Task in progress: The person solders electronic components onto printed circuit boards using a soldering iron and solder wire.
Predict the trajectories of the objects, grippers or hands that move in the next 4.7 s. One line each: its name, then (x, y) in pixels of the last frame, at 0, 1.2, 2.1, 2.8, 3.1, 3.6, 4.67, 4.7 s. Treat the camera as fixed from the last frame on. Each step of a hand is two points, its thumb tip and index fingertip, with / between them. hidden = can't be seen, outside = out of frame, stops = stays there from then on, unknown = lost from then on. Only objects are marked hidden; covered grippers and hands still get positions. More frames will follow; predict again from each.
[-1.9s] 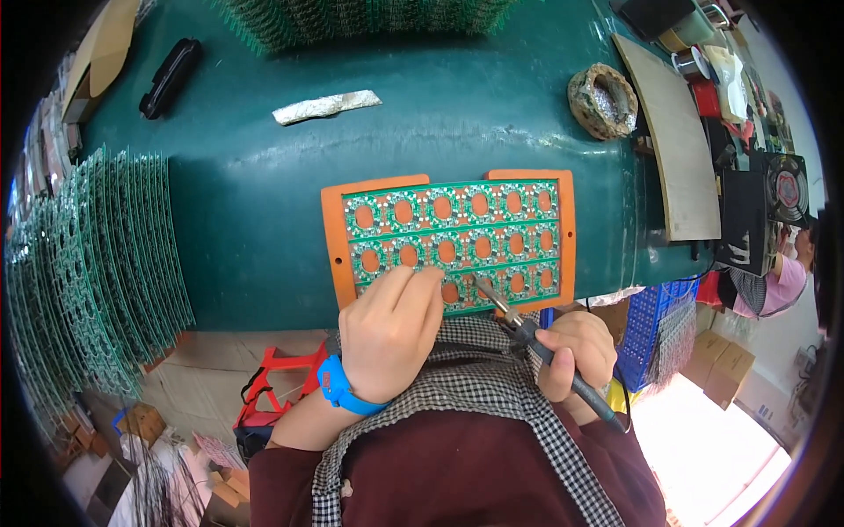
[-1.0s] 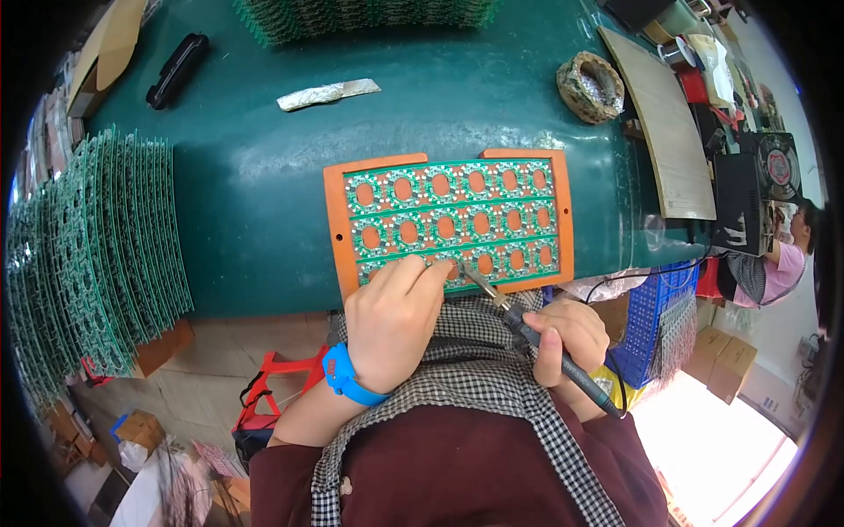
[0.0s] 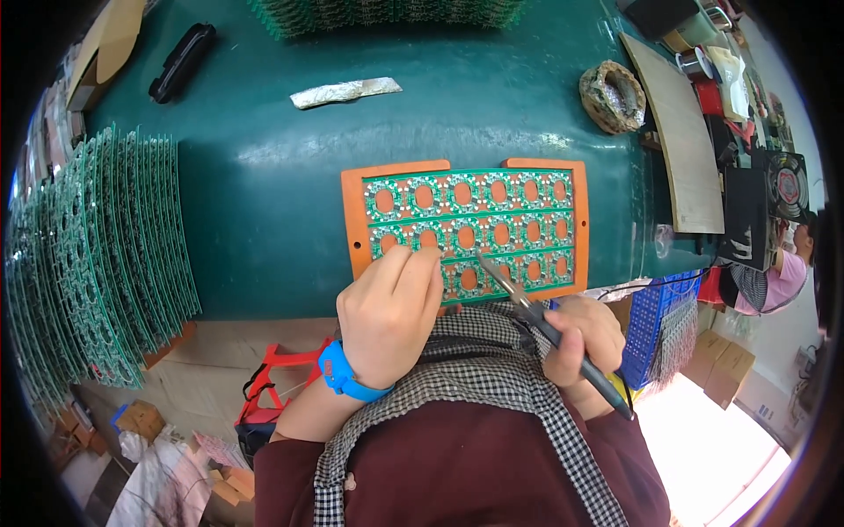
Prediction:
soldering iron: (550, 332) (540, 322) (539, 280) (521, 274) (538, 311) (522, 319) (532, 291) (530, 289)
short piece of solder wire: (443, 254) (449, 248) (449, 204) (433, 196) (424, 227) (439, 237) (369, 240) (369, 239)
left hand: (432, 270)/(433, 257) (435, 267)/(435, 251) (430, 221)/(435, 211) (413, 217)/(422, 199) (407, 247)/(411, 231) (416, 263)/(429, 240) (362, 256)/(360, 247) (360, 255)/(359, 247)
right hand: (562, 329)/(552, 316) (544, 313)/(535, 300) (539, 270)/(535, 259) (514, 266)/(516, 253) (543, 298)/(534, 285) (524, 307)/(518, 297) (536, 281)/(528, 266) (534, 279)/(527, 265)

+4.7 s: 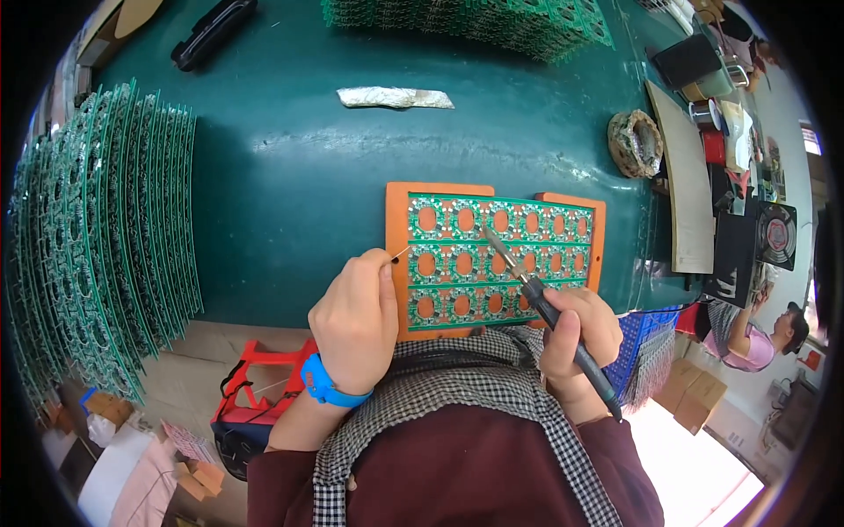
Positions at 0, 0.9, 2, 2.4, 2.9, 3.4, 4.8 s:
soldering iron: (551, 316) (634, 288) (649, 287) (624, 323) (554, 372) (551, 367) (539, 371)
short piece of solder wire: (400, 254) (422, 251) hidden hidden (471, 293) (474, 293) (456, 305)
left hand: (387, 268)/(388, 260) (406, 266)/(406, 255) unknown
right hand: (555, 307)/(550, 294) (631, 308)/(635, 276) (640, 265)/(659, 245) (618, 312)/(630, 297) (555, 374)/(558, 357) (551, 363)/(551, 349) (540, 369)/(538, 356)

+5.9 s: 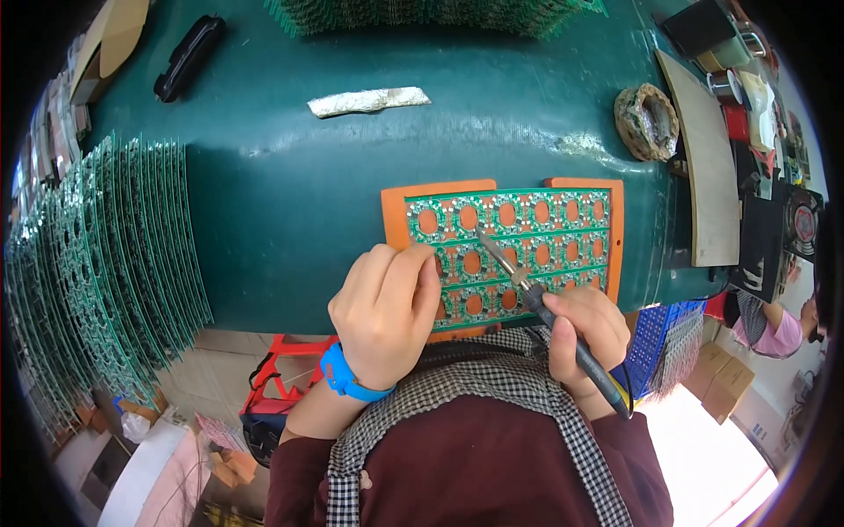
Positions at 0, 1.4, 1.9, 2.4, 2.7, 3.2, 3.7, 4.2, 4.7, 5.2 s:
soldering iron: (550, 318) (525, 303) (533, 338) (520, 348) (542, 353) (525, 377) (516, 379) (504, 386) (510, 380) (516, 369)
short piece of solder wire: (438, 248) (430, 215) (432, 253) (441, 264) (430, 287) (439, 300) (442, 301) (424, 314) (414, 305) (410, 291)
left hand: (424, 266)/(424, 257) (415, 236)/(421, 225) (422, 264)/(421, 254) (424, 277)/(424, 270) (418, 295)/(418, 289) (424, 313)/(427, 303) (424, 316)/(428, 307) (413, 325)/(411, 317) (402, 316)/(398, 313) (398, 305)/(398, 297)
right hand: (551, 316)/(553, 298) (521, 298)/(521, 282) (533, 328)/(529, 313) (525, 343)/(520, 328) (544, 344)/(543, 329) (532, 375)/(527, 361) (521, 375)/(514, 364) (505, 378)/(498, 369) (519, 373)/(512, 364) (520, 368)/(518, 356)

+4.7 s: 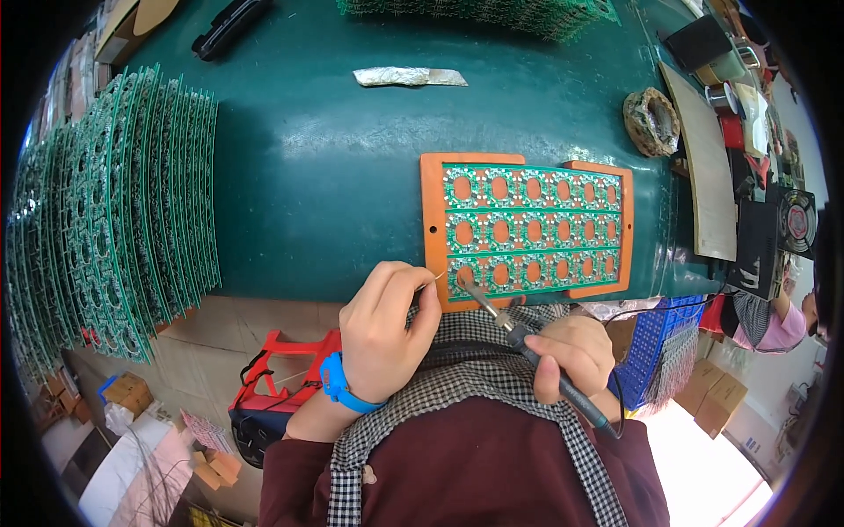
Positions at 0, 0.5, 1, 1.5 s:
soldering iron: (534, 353) (542, 339) (532, 318) (541, 286)
short piece of solder wire: (439, 275) (437, 260) (448, 248) (436, 207)
left hand: (425, 288)/(424, 281) (423, 275)/(424, 265) (433, 263)/(434, 249) (423, 220)/(425, 210)
right hand: (542, 347)/(536, 335) (544, 340)/(544, 325) (526, 317)/(527, 298) (537, 281)/(539, 263)

